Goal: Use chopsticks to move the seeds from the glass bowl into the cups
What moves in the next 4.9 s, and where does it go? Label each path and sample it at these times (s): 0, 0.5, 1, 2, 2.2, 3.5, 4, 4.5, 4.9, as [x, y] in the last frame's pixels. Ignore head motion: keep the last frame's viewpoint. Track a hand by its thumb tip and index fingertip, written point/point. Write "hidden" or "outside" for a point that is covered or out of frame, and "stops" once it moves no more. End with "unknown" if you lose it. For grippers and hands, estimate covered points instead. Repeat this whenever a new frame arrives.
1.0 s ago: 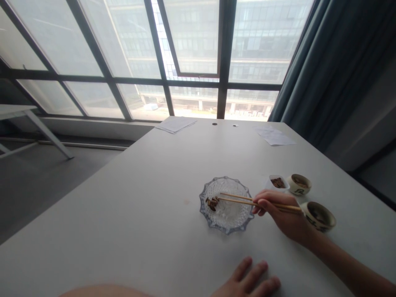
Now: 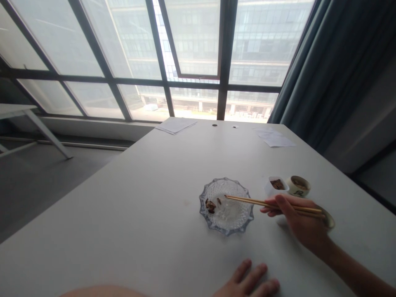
pair of wooden chopsticks: [275, 206] [344, 200] [265, 210] [269, 211] [269, 212] [343, 202] [255, 212] [261, 212] [267, 217]
brown seed: [219, 200] [219, 200] [221, 200] [224, 200] [224, 201] [278, 181] hidden hidden hidden
right hand: [274, 196]/[265, 201] [342, 186]/[332, 191] [261, 203]/[254, 208] [268, 199]/[260, 207] [266, 204]/[259, 211] [342, 186]/[335, 193] [254, 207]/[247, 218] [262, 202]/[254, 210] [265, 208]/[257, 216]

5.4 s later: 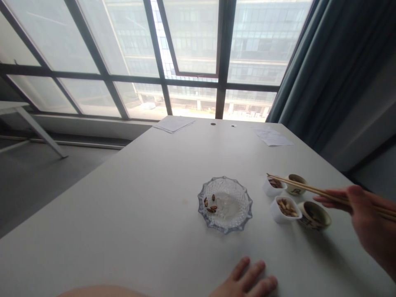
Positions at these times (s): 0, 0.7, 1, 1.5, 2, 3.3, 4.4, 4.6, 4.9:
pair of wooden chopsticks: [332, 196] [255, 205] [253, 205] [250, 200] [335, 201] [320, 197] [256, 219] [259, 221] [260, 220]
brown seed: [213, 197] [213, 197] [211, 196] [211, 195] [272, 177] hidden hidden hidden hidden
right hand: [335, 186]/[326, 191] [251, 197]/[247, 204] [248, 198]/[245, 206] [246, 194]/[241, 205] [341, 190]/[331, 193] [315, 189]/[308, 190] [258, 211]/[248, 219] [257, 216]/[248, 222] [263, 212]/[253, 219]

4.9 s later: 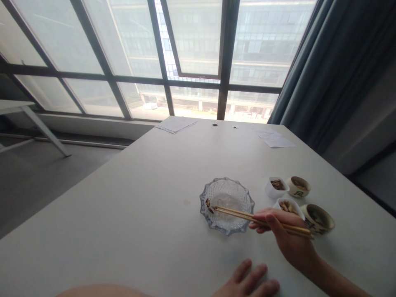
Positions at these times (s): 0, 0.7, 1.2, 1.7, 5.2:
pair of wooden chopsticks: [263, 222] [327, 212] [258, 221] hidden [257, 209]
right hand: [266, 214]/[256, 221] [324, 201]/[312, 202] [259, 212]/[251, 221] unknown

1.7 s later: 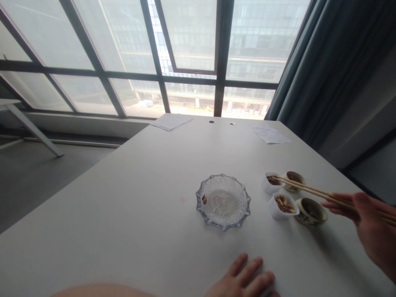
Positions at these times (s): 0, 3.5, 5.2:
pair of wooden chopsticks: hidden [252, 205] [321, 192]
dark seed: hidden [203, 196] [259, 171]

